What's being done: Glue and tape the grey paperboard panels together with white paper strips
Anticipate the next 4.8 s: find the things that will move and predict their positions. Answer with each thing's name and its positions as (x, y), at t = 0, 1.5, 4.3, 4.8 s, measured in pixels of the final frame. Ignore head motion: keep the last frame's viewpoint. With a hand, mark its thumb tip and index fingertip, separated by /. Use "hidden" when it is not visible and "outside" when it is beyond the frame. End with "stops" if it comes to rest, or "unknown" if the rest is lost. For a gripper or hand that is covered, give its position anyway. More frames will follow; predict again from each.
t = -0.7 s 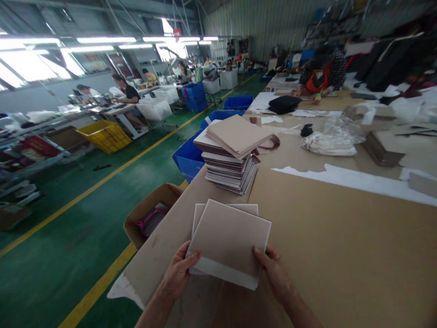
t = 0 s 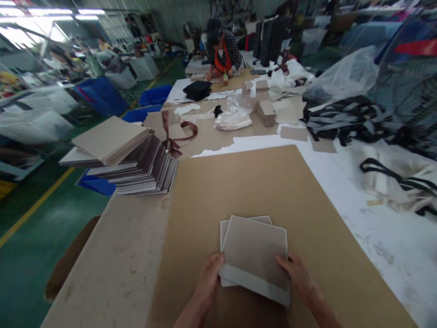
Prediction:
grey paperboard panel with white border: (255, 258) (266, 264) (260, 262) (260, 262)
grey paperboard panel with white border: (240, 240) (254, 228) (251, 224) (251, 224)
left hand: (224, 256)/(228, 260) (235, 251)/(234, 254) (255, 287)/(253, 262) (259, 290)/(254, 263)

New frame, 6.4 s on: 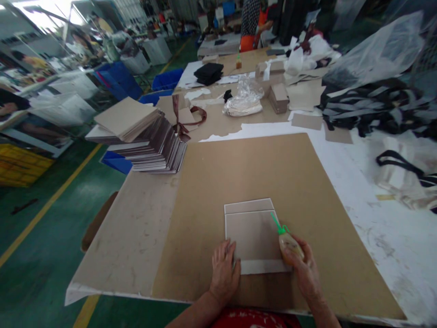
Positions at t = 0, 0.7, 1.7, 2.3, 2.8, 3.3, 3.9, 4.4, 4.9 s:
glue bottle with green nozzle: (289, 246) (289, 241) (259, 239) (286, 237) (260, 239) (241, 239) (277, 226) (277, 223) (243, 227)
left hand: (234, 259)/(236, 244) (240, 257)/(244, 242) (243, 259)/(244, 243) stops
right hand: (287, 249)/(292, 238) (285, 242)/(289, 234) (258, 241)/(258, 232) (283, 240)/(285, 231) (260, 242)/(257, 232) (241, 242)/(239, 232) (272, 228)/(278, 221) (272, 225)/(276, 217) (242, 229)/(242, 221)

